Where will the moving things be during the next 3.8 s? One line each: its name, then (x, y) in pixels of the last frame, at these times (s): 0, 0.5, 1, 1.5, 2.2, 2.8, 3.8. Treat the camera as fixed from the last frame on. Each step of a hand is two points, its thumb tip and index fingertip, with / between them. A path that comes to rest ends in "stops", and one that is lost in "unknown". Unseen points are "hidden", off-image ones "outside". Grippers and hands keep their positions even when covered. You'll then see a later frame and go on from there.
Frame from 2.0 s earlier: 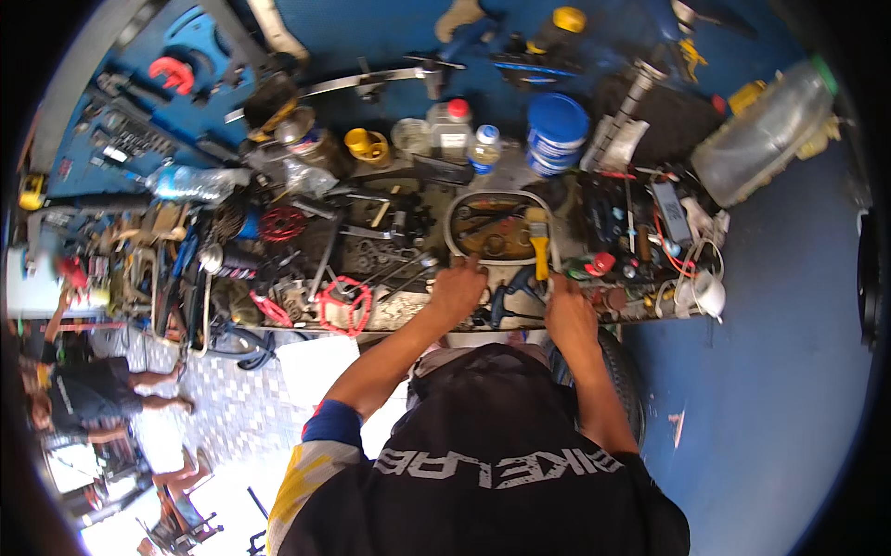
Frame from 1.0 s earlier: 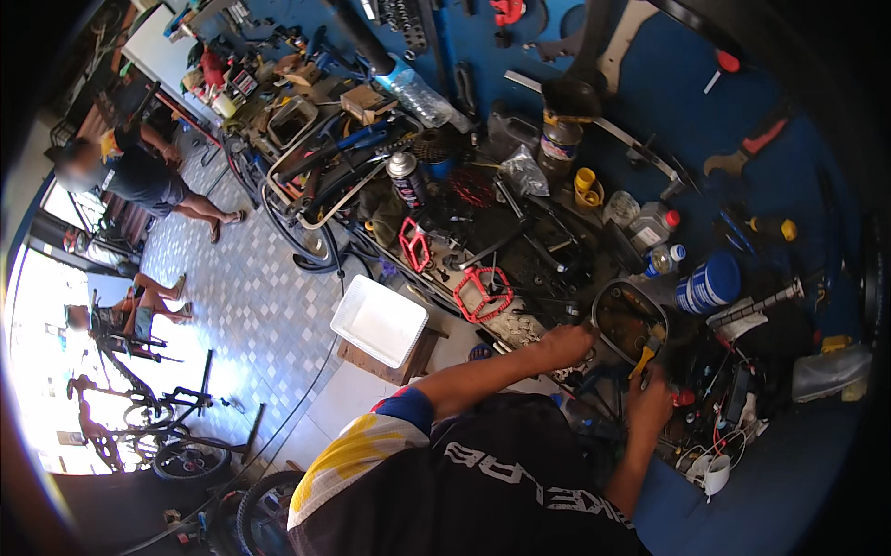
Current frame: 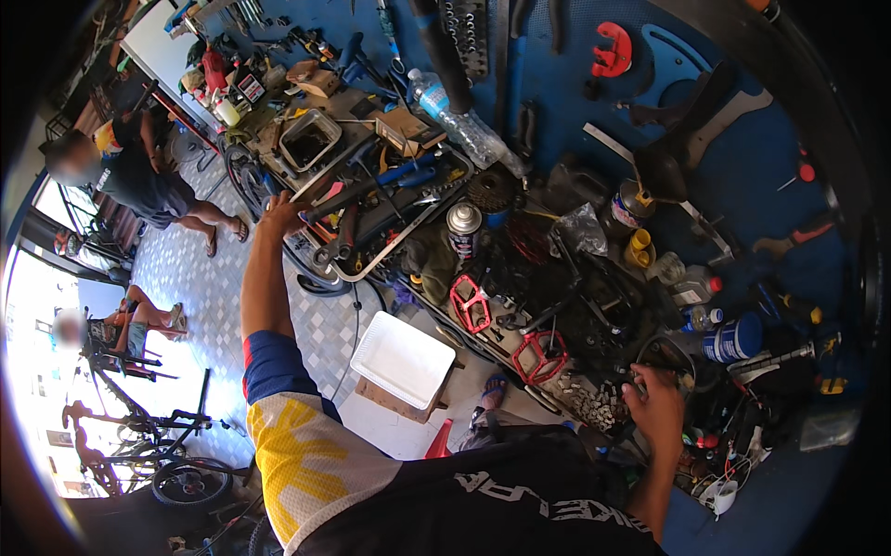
blue and orange utility knife: (331, 204) (272, 198) (618, 351) (679, 440) (670, 426) (674, 411) (671, 414)
left hand: (299, 228)/(312, 208) (260, 184)/(259, 175) (592, 322)/(622, 307) (634, 401)/(651, 389) (641, 370)/(644, 362) (659, 376)/(659, 371) (656, 382)/(655, 375)
right hand: (627, 390)/(637, 368) (620, 390)/(627, 365) (661, 402)/(676, 364) (673, 444)/(681, 432) (672, 433)/(677, 414) (680, 415)/(681, 394) (676, 417)/(678, 397)

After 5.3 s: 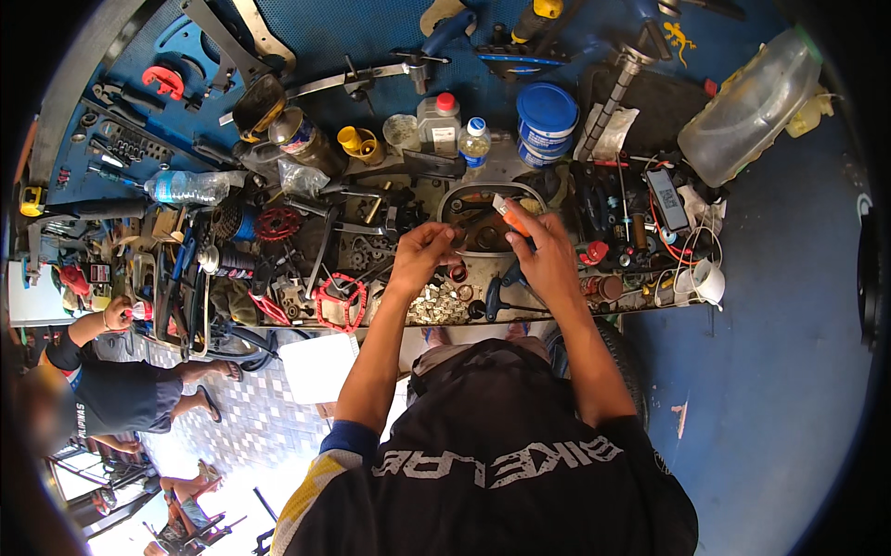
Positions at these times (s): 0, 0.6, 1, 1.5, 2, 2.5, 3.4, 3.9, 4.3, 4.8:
blue and orange utility knife: (519, 224) (526, 246) (519, 247) (515, 251) (511, 246) stops
metal ring bearing: (455, 238) (467, 231) (463, 243) (471, 236) stops
left hand: (450, 234)/(455, 232) (471, 249)/(469, 236) (471, 247)/(467, 233) (461, 229)/(465, 220) stops
right hand: (512, 240)/(508, 207) (524, 261)/(515, 236) (509, 256)/(507, 224) (504, 261)/(497, 230) (502, 257)/(494, 229) stops

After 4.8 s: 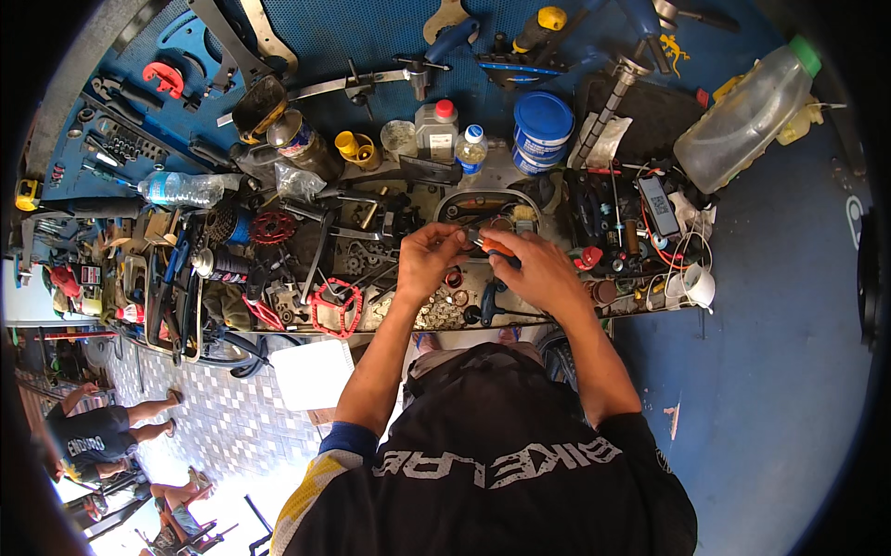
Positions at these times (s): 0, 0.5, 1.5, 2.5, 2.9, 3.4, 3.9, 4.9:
blue and orange utility knife: (501, 250) (492, 256) (500, 256) (504, 260) (521, 247) (515, 243) (513, 244) (522, 253)
left hand: (460, 234)/(461, 231) (458, 233)/(461, 233) (454, 237)/(458, 238) (459, 229)/(460, 226) (450, 225)/(458, 219) (453, 226)/(462, 220) (456, 230)/(462, 228) (476, 213)/(477, 214)
right hand: (494, 261)/(488, 232) (486, 266)/(483, 232) (492, 267)/(487, 239) (499, 270)/(497, 237) (508, 259)/(504, 230) (504, 253)/(501, 228) (502, 255)/(500, 230) (507, 237)/(506, 245)

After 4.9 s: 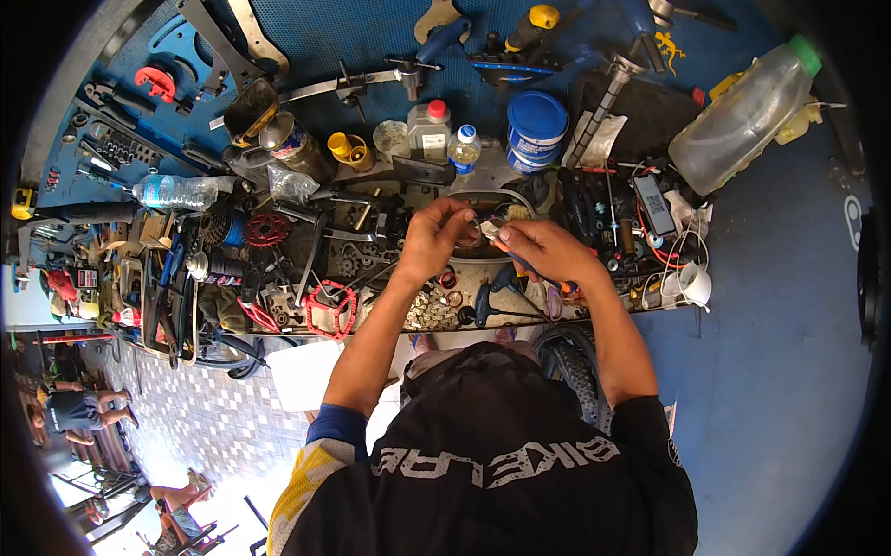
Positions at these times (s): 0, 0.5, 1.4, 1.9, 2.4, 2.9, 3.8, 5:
blue and orange utility knife: (515, 254) (504, 250) (517, 251) (522, 247) (538, 258) (524, 245) (513, 246) (461, 266)
left hand: (468, 214)/(469, 215) (468, 199)/(472, 201) (464, 219)/(473, 208) (484, 238)/(488, 224) (438, 249)/(429, 242) (320, 283)/(312, 273) (356, 264)/(336, 250) (410, 248)/(407, 237)
right hand: (500, 238)/(499, 246) (496, 236)/(492, 247) (514, 260)/(518, 244) (520, 254)/(525, 226) (526, 262)/(534, 233) (512, 254)/(521, 222) (503, 257)/(509, 226) (455, 277)/(456, 244)

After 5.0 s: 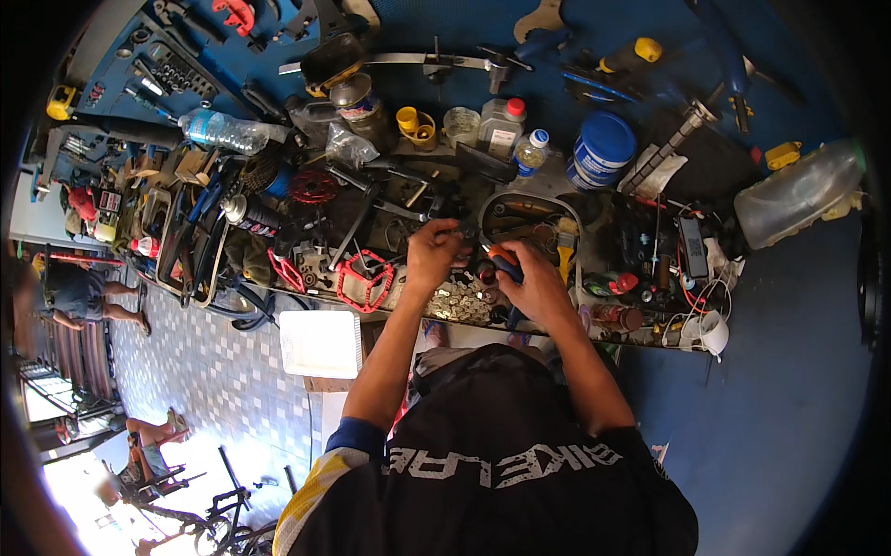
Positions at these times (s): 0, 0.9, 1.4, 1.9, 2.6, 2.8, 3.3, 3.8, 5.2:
blue and orange utility knife: (505, 264) (527, 254) (541, 253) (535, 262) (526, 249) (542, 251) (528, 256) (527, 255) (534, 261)
small dark bearing: (462, 236) (490, 235) stops
left hand: (457, 237)/(455, 225) (485, 236)/(482, 226) (489, 233)/(486, 223) (493, 235)/(493, 222) (494, 234)/(492, 226) (492, 233)/(490, 224) (492, 229)/(492, 218) (490, 230)/(491, 220) (493, 235)/(492, 226)
right hand: (498, 274)/(505, 242) (521, 259)/(527, 242) (531, 255)/(535, 247) (529, 270)/(535, 244) (521, 264)/(531, 236) (529, 254)/(544, 230) (523, 270)/(526, 237) (521, 269)/(522, 236) (530, 272)/(536, 244)

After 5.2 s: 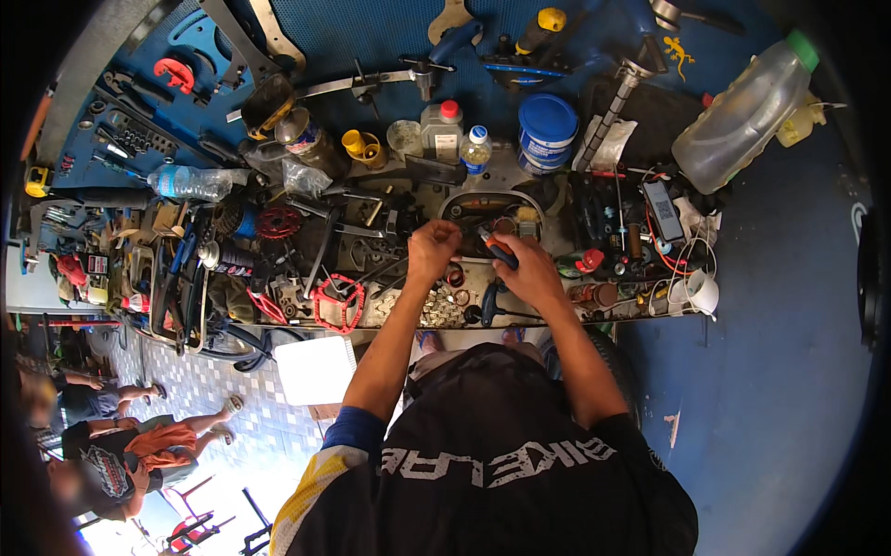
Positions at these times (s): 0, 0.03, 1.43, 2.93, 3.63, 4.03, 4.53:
blue and orange utility knife: (500, 252) (498, 253) (485, 251) (518, 266) (528, 279) (513, 262) (485, 259)
left hand: (457, 233)/(455, 225) (457, 233)/(455, 224) (457, 234)/(454, 226) (480, 192)/(482, 188) (491, 202)/(484, 198) (423, 238)/(417, 233) (335, 254)/(331, 256)
right hand: (498, 263)/(499, 234) (496, 263)/(497, 234) (486, 263)/(482, 235) (512, 274)/(519, 250) (519, 287)/(525, 260) (505, 271)/(505, 244) (478, 270)/(475, 243)

